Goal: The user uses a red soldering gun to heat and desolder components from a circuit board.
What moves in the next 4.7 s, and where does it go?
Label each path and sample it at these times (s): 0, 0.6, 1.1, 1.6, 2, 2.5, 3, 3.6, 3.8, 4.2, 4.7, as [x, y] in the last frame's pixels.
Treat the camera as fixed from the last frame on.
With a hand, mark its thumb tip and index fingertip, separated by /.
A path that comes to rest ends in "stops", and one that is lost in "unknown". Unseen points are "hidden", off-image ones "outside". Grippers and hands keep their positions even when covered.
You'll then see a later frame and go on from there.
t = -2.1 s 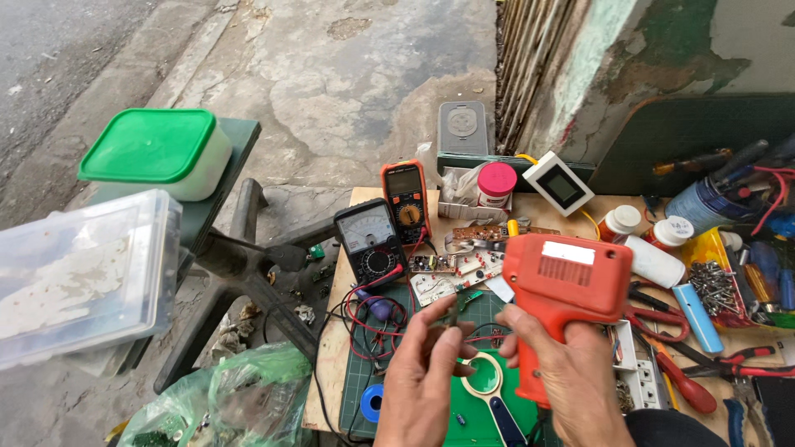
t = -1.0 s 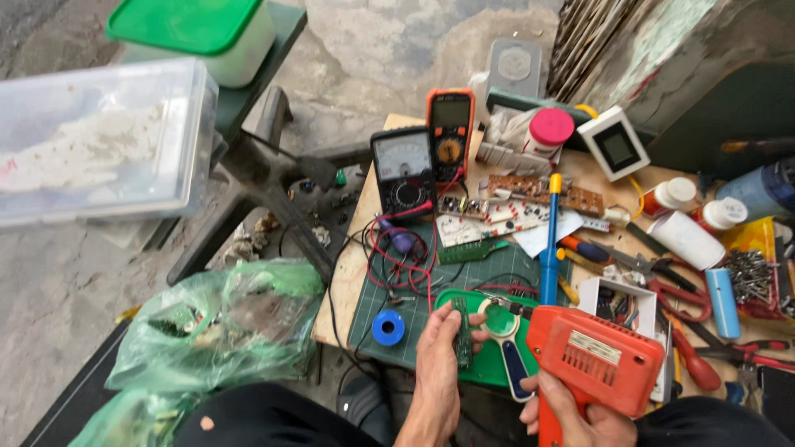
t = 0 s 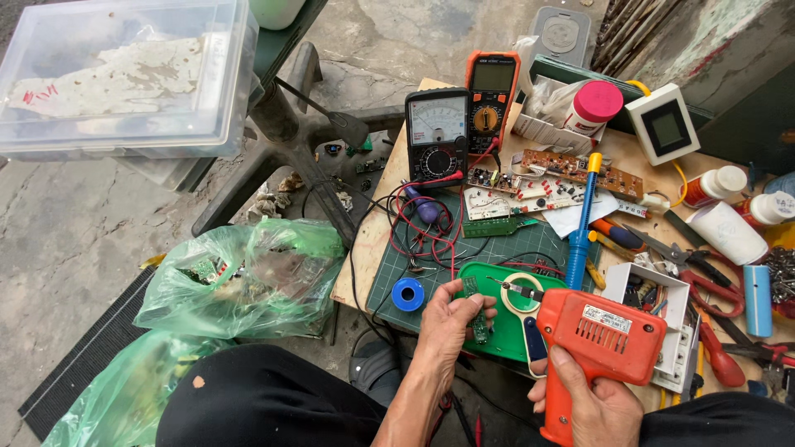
left hand: [481, 300]/[471, 291] [486, 304]/[477, 293] [490, 305]/[474, 291] [490, 306]/[475, 292] [493, 306]/[478, 292] [492, 306]/[478, 293] [493, 307]/[480, 293] [494, 309]/[481, 291] [495, 308]/[482, 294] stops
right hand: [558, 353]/[539, 374] [556, 350]/[533, 368] [556, 355]/[534, 384] [557, 356]/[533, 380] [552, 356]/[532, 388] [555, 356]/[534, 393] stops

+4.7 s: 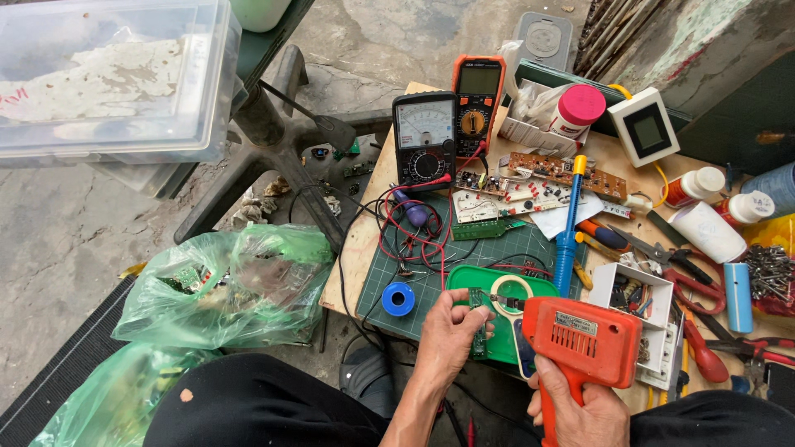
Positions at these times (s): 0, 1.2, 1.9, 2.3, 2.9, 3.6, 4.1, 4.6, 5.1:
red soldering gun: [576, 345] [578, 345] [576, 346] [600, 351] [604, 361] [608, 359] [610, 360] [589, 353] [563, 355]
narrow green circuit board: [477, 322] [479, 321] [480, 320] [478, 318] [478, 318] [479, 312] [461, 297] stops
left hand: [486, 313]/[476, 300] [489, 315]/[478, 306] [487, 311]/[479, 312] [487, 310]/[476, 307] [488, 311]/[472, 308] [477, 323]/[487, 318] [480, 308]/[473, 303] [449, 297]/[449, 298] [438, 309]/[441, 301]
right hand: [544, 362]/[530, 395] [546, 361]/[532, 390] [544, 362]/[530, 389] [567, 361]/[547, 375] [570, 372]/[545, 391] [573, 369]/[547, 390] [574, 370]/[547, 401] [555, 368]/[532, 389] [531, 373]/[513, 389]

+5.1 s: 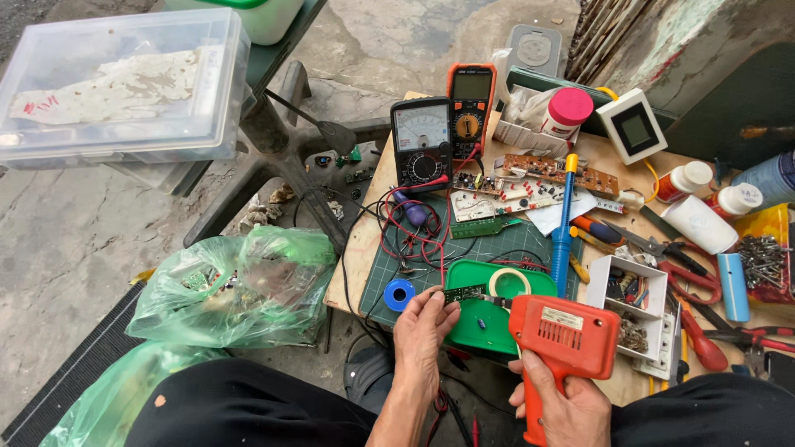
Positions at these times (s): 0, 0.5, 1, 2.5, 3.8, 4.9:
red soldering gun: [560, 340] [555, 337] [559, 340] [534, 343] [537, 346] [671, 390]
left hand: [438, 301]/[441, 294] [428, 308]/[435, 301] [430, 315]/[434, 311] stops
right hand: [530, 359]/[513, 376] [526, 355]/[510, 372] [530, 358]/[513, 371] [508, 364]/[496, 392] [511, 366]/[498, 400] [627, 396]/[605, 404]

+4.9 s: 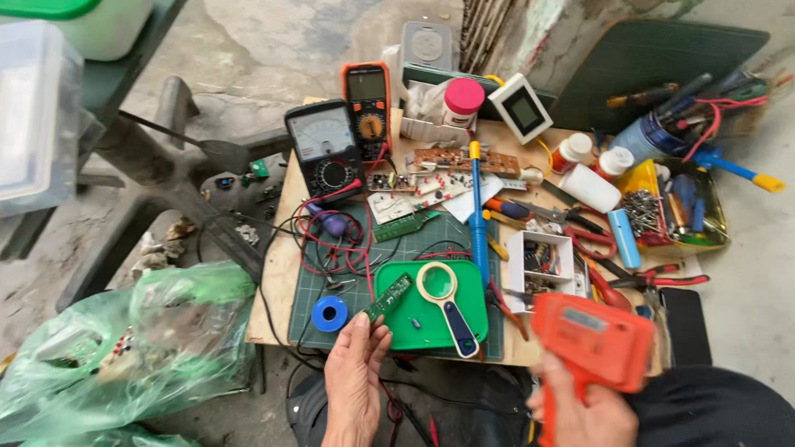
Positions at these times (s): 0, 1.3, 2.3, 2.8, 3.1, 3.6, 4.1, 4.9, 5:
red soldering gun: [588, 348] [605, 322] [470, 341] [465, 342] stops
right hand: [554, 363]/[537, 375] [568, 340]/[557, 364] [435, 365]/[435, 388] [430, 365]/[431, 383] stops

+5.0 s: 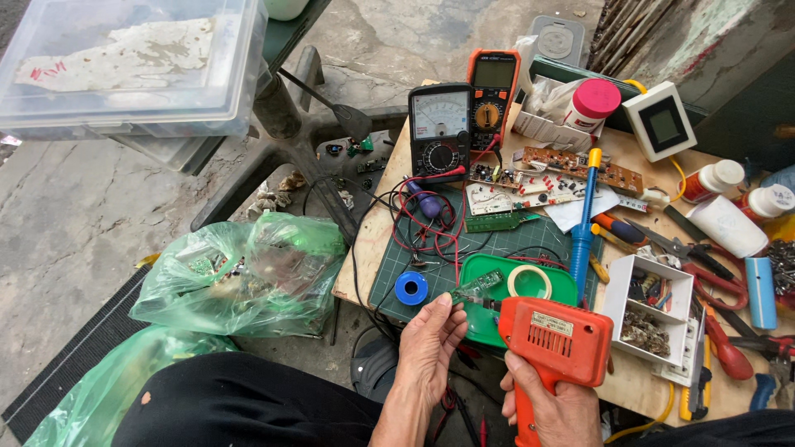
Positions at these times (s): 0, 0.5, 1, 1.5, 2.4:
red soldering gun: [551, 346] [559, 349] [593, 357] [613, 362] [657, 319]
narrow green circuit board: [476, 287] [478, 286] [485, 284] [493, 285] [485, 277]
left hand: [448, 303]/[450, 305] [450, 303]/[448, 303] [468, 311]/[464, 314] [477, 323]/[456, 303] [490, 319]/[477, 307]
right hand: [512, 359]/[505, 385] [518, 360]/[509, 390] [548, 358]/[531, 392] [565, 360]/[544, 386] [637, 351]/[710, 346]

